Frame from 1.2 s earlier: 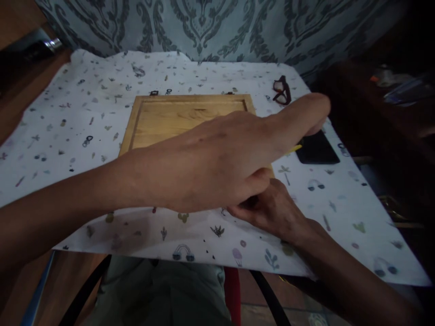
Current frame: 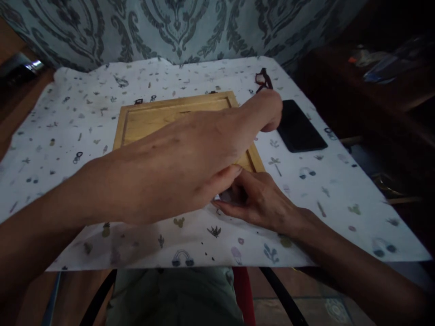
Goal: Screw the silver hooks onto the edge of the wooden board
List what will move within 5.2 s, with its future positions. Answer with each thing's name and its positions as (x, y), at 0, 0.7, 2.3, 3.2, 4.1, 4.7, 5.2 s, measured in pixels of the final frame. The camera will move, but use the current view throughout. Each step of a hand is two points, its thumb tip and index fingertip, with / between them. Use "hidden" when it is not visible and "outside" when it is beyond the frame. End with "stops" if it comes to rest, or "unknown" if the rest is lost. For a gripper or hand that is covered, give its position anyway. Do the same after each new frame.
left hand: (238, 170)/(268, 138) (303, 131)/(308, 131) unknown
right hand: (214, 200)/(213, 170) (215, 198)/(223, 188) (217, 200)/(213, 178) (215, 197)/(221, 187) (217, 196)/(227, 192) (215, 197)/(217, 185) (214, 198)/(219, 187)

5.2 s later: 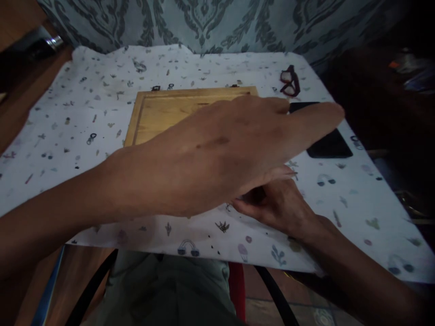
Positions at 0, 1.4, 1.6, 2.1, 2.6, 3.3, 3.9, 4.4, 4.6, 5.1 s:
yellow and black screwdriver: hidden hidden hidden hidden (290, 127) (285, 124) (276, 140) hidden hidden (249, 116)
left hand: (295, 151)/(274, 160) (294, 160)/(284, 166) (298, 158)/(286, 163) (317, 156)/(303, 160) (368, 110)/(328, 154) (299, 121)/(329, 131) (287, 153)/(313, 141) unknown
right hand: (228, 194)/(233, 183) (229, 192)/(233, 180) (231, 191)/(240, 188) (229, 194)/(234, 180) (227, 194)/(229, 176) (228, 193)/(233, 181) (229, 193)/(235, 184) (228, 196)/(228, 170) (228, 196)/(229, 162) (229, 192)/(227, 169)

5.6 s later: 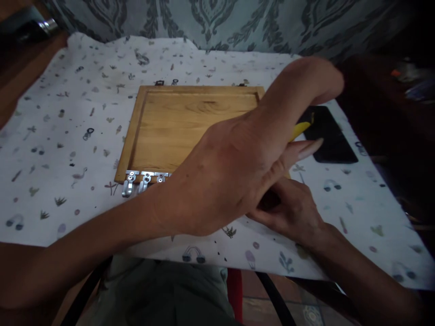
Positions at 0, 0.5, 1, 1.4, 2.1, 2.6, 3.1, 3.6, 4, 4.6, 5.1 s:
yellow and black screwdriver: (301, 127) (288, 131) (302, 134) (288, 138) (307, 153) (335, 150) (338, 154) (335, 157) (334, 157) (326, 155) (328, 146)
right hand: (240, 195)/(238, 174) (239, 199)/(238, 177) (239, 199)/(237, 170) (237, 198)/(238, 174) (239, 198)/(240, 182) (241, 198)/(245, 187) (240, 198)/(243, 186) (240, 198)/(247, 191) (240, 198)/(245, 190) (239, 199)/(237, 177) (239, 199)/(238, 177)

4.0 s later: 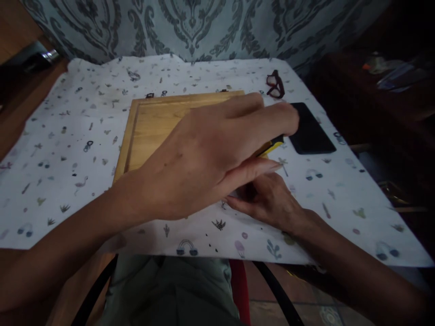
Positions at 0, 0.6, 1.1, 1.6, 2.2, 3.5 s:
yellow and black screwdriver: (271, 147) (265, 146) (263, 139) (262, 143) (257, 145) (256, 146)
left hand: (300, 153)/(282, 145) (280, 141)/(281, 144) (275, 143)/(309, 131) (284, 144)/(309, 129) (264, 143)/(285, 134) (258, 143)/(271, 144)
right hand: (223, 191)/(230, 185) (223, 193)/(222, 173) (223, 192)/(222, 174) (222, 191)/(223, 176) (222, 193)/(221, 172) (221, 193)/(223, 176)

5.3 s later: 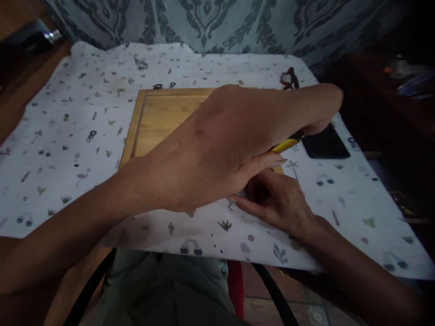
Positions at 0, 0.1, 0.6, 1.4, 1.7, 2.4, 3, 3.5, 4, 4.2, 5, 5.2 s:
yellow and black screwdriver: (283, 145) (280, 149) (275, 147) (277, 146) (284, 147) (264, 151) (261, 153) (268, 156) stops
left hand: (326, 127)/(303, 140) (323, 133)/(302, 144) (312, 141)/(300, 143) (303, 140)/(302, 143) (302, 140)/(311, 137) (280, 175)/(305, 129) (239, 204)/(238, 170) (239, 198)/(239, 163) (238, 199)/(240, 157) (237, 199)/(240, 155) (234, 198)/(235, 158) (237, 198)/(237, 159)
right hand: (231, 192)/(232, 174) (232, 192)/(234, 176) (230, 193)/(233, 176) (231, 193)/(231, 175) (231, 192)/(232, 174) (230, 194)/(231, 174) (230, 195)/(232, 176) (235, 197)/(237, 181) (234, 196)/(233, 175) (233, 195)/(233, 175) (235, 198)/(237, 180) (235, 197)/(238, 183)

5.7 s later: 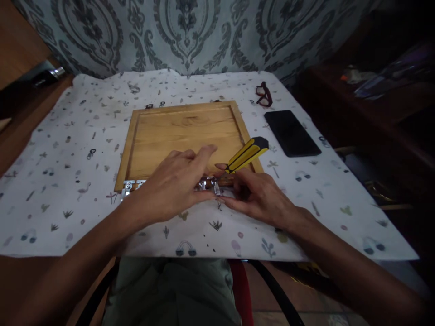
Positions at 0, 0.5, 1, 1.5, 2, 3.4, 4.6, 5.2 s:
yellow and black screwdriver: (243, 158) (243, 157) (243, 156) (242, 156) (242, 156) (227, 161) (238, 160) (224, 159)
left hand: (214, 193)/(217, 153) (210, 195)/(214, 156) (212, 196)/(215, 160) (216, 197)/(220, 167) (217, 198)/(217, 170) (217, 197)/(219, 171) (228, 181)/(218, 174) (221, 177)/(211, 180)
right hand: (218, 197)/(225, 184) (218, 196)/(229, 188) (219, 196)/(233, 190) (218, 198)/(226, 186) (223, 193)/(222, 177) (226, 111)/(214, 122) (279, 111)/(223, 129) (227, 187)/(225, 160)

